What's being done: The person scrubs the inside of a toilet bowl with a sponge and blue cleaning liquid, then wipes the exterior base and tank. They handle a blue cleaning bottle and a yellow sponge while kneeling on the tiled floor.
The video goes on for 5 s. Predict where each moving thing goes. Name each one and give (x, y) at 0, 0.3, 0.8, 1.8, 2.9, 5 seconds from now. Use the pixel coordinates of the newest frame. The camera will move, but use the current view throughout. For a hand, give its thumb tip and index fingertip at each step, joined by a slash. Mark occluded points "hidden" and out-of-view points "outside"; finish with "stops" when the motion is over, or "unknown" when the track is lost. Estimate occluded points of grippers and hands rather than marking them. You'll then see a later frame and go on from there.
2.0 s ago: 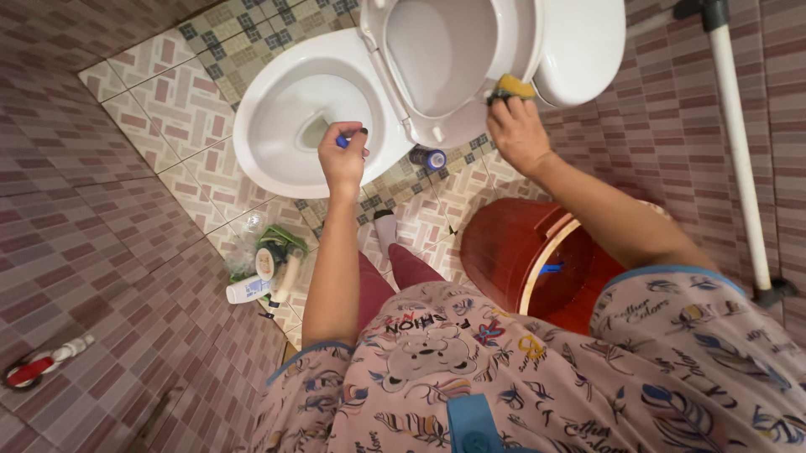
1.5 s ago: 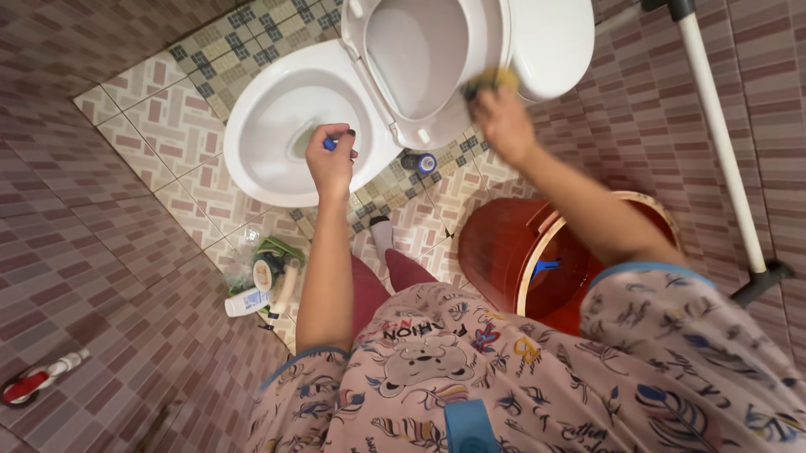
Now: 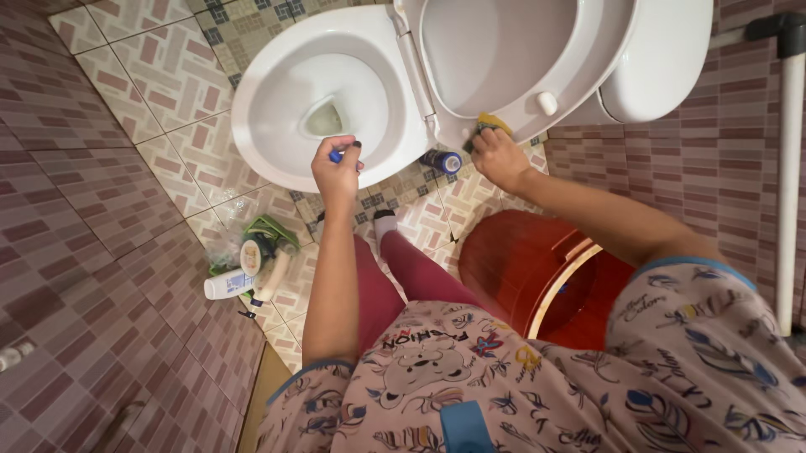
yellow and green sponge: (489, 127) (454, 108) (462, 63) (490, 0) outside outside
blue bottle cap: (336, 156) (342, 155) (321, 170) (324, 157) (325, 141) (321, 126)
left hand: (358, 145)/(353, 140) (364, 144)/(360, 139) (330, 159)/(326, 154) (324, 149)/(323, 146) (328, 132)/(325, 131) (323, 119)/(320, 119)
right hand: (482, 160)/(481, 157) (448, 140)/(447, 138) (461, 103)/(457, 99) (463, 36)/(465, 30) outside outside

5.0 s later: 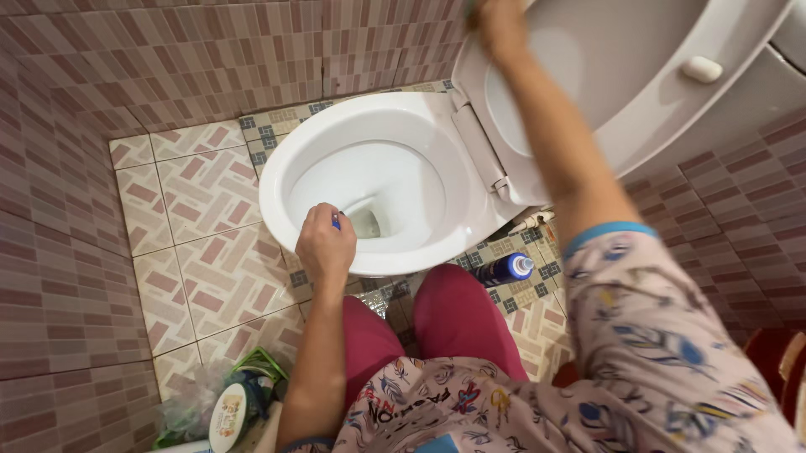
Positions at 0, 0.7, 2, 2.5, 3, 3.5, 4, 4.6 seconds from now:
yellow and green sponge: (472, 15) hidden (438, 94) (383, 198) (186, 257) (320, 234) (168, 207) (105, 234)
blue bottle cap: (336, 221) (336, 224) (331, 223) (335, 218) (148, 298) (280, 254) (142, 244) (81, 276)
blue toilet cleaner bottle: (505, 271) (505, 271) (505, 271) (505, 271) (505, 271) (444, 296) (355, 284) (282, 244)
left hand: (339, 215)/(336, 215) (339, 215)/(335, 215) (335, 216)/(331, 218) (362, 217)/(347, 182) (180, 275)/(165, 263) (300, 250)/(301, 232) (168, 220)/(154, 220) (107, 248)/(89, 242)
right hand: (480, 22)/(477, 24) (511, 16)/(513, 11) (451, 99)/(453, 100) (410, 191)/(390, 180) (439, 276)/(462, 244) (419, 283)/(442, 256) (365, 240)/(391, 209) (302, 226)/(318, 192)

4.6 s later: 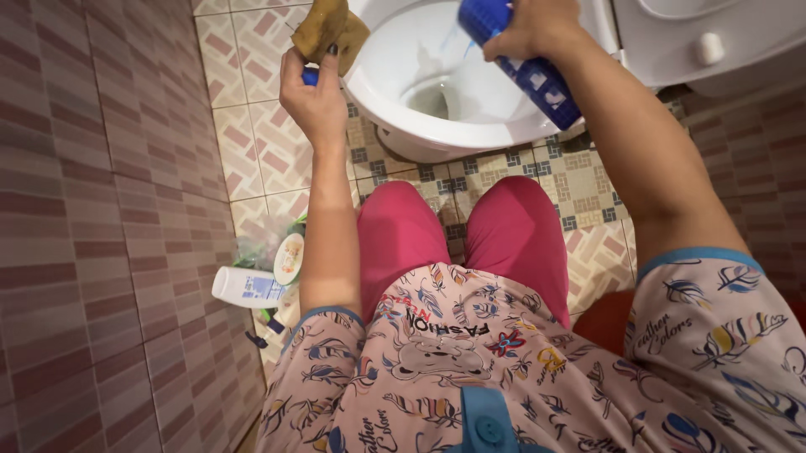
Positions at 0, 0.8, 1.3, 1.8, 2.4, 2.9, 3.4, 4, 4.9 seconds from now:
yellow and green sponge: (330, 34) (382, 47) (442, 38) (546, 14) (610, 22) (678, 56) (481, 85) (383, 105) outside
blue bottle cap: (310, 77) (357, 68) (410, 61) (504, 21) (563, 34) (461, 34) (361, 35) (323, 22) (311, 33)
blue toilet cleaner bottle: (519, 60) (643, 140) (671, 176) (662, 123) (603, 137) (602, 145) stops
left hand: (331, 50)/(316, 41) (381, 43)/(368, 43) (438, 43)/(425, 36) (532, 25)/(528, 8) (586, 44)/(587, 20) (657, 44)/(686, 26) (380, 15)/(377, 3) outside (315, 4)/outside
right hand: (488, 60)/(510, 19) (608, 151)/(641, 95) (625, 179)/(652, 120) (619, 134)/(668, 98) (580, 151)/(617, 124) (678, 74)/(691, 31) (510, 117)/(489, 101) (423, 154)/(387, 125) (358, 25)/(326, 20)

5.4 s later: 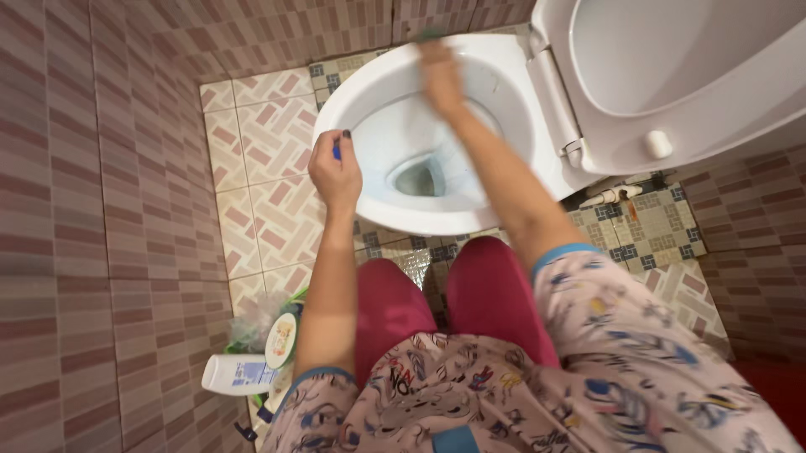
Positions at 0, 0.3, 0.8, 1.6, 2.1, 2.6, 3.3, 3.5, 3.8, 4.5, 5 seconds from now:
yellow and green sponge: (429, 38) (488, 32) (496, 72) (337, 129) (385, 82) (501, 113) (441, 90) (471, 100) (446, 208) (355, 160) (419, 200)
blue bottle cap: (338, 151) (339, 148) (339, 156) (338, 164) (336, 165) (348, 164) (343, 167) (341, 168) (335, 172) (358, 155) (373, 144)
left hand: (345, 133)/(343, 134) (345, 133)/(344, 134) (347, 139)/(345, 141) (316, 144)/(319, 136) (316, 144)/(323, 140) (326, 141)/(335, 140) (327, 144)/(335, 148) (323, 144)/(330, 147) (314, 147)/(321, 149) (315, 151)/(321, 154) (383, 142)/(381, 127)
right hand: (430, 64)/(419, 39) (479, 55)/(474, 31) (494, 102)/(491, 84) (342, 159)/(321, 140) (376, 88)/(383, 73) (504, 137)/(500, 118) (466, 121)/(451, 104) (484, 140)/(484, 132) (440, 210)/(427, 222) (358, 163)/(348, 157) (414, 199)/(400, 192)

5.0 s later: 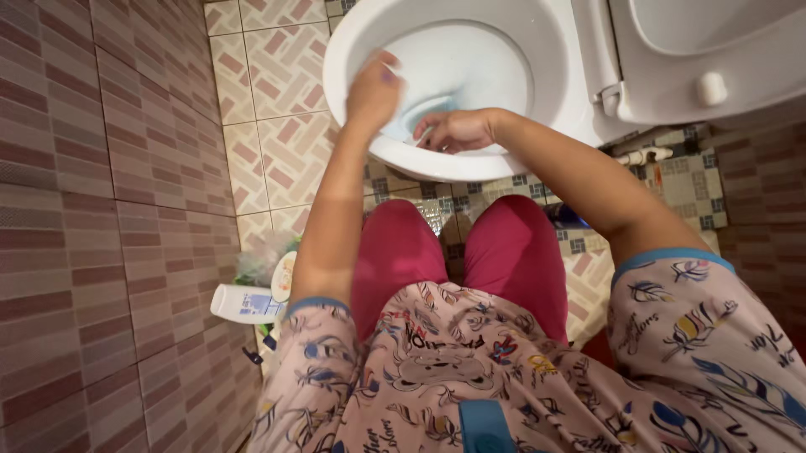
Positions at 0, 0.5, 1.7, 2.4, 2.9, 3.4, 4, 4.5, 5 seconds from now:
yellow and green sponge: (435, 143) hidden (514, 71) (480, 37) (428, 140) (376, 85) (372, 113) (369, 139) (393, 148)
blue bottle cap: (387, 77) (404, 129) (669, 118) (735, 127) (734, 126) (536, 77) (518, 81) (519, 76) (512, 78)
left hand: (397, 75)/(395, 57) (420, 120)/(422, 126) (495, 77)/(515, 54) (473, 31)/(478, 19) (430, 133)/(430, 137) (403, 100)/(400, 98) (415, 107)/(412, 105) (361, 140)/(364, 131) (396, 149)/(392, 148)
right hand: (430, 141)/(414, 134) (411, 142)/(404, 125) (640, 138)/(682, 102) (714, 137)/(747, 114) (713, 140)/(745, 113) (518, 99)/(539, 60) (503, 97)/(529, 65) (506, 91)/(529, 60) (500, 97)/(522, 63)

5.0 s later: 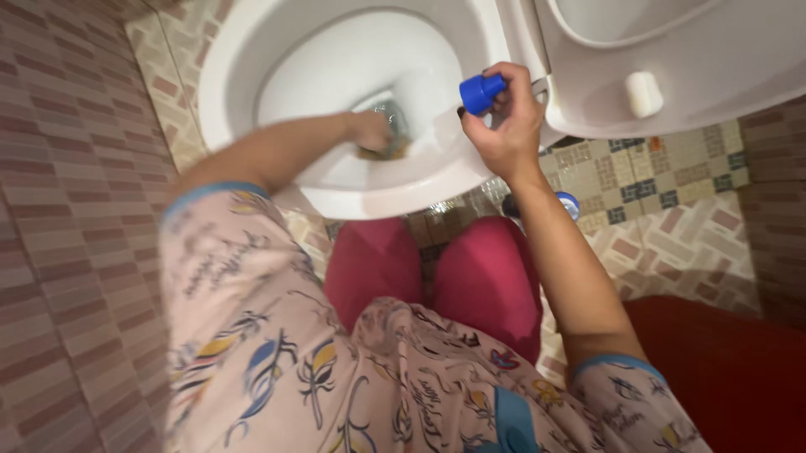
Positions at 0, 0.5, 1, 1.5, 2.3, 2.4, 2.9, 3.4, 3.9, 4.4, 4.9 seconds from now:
yellow and green sponge: (384, 150) (403, 136) (422, 122) (438, 125) (450, 138) (431, 136) (419, 134) (426, 91) (537, 166) (565, 180) (558, 224)
blue bottle cap: (481, 92) (483, 85) (493, 90) (508, 86) (556, 59) (559, 59) (534, 55) (469, 86) (578, 154) (593, 229) (571, 241)
left hand: (387, 151)/(383, 149) (359, 142)/(355, 134) (415, 137)/(416, 124) (439, 126)/(432, 126) (439, 142)/(436, 141) (441, 128)/(441, 135) (435, 128)/(429, 134) (436, 69)/(427, 79) (561, 137)/(556, 121) (586, 152)/(577, 168) (566, 202)/(563, 210)
right hand: (469, 112)/(491, 77) (472, 107)/(493, 71) (480, 107)/(500, 74) (491, 103)/(515, 69) (540, 74)/(565, 44) (542, 72)/(567, 43) (521, 70)/(537, 47) (463, 96)/(477, 88) (548, 173)/(568, 131) (585, 234)/(593, 218) (577, 229)/(577, 208)

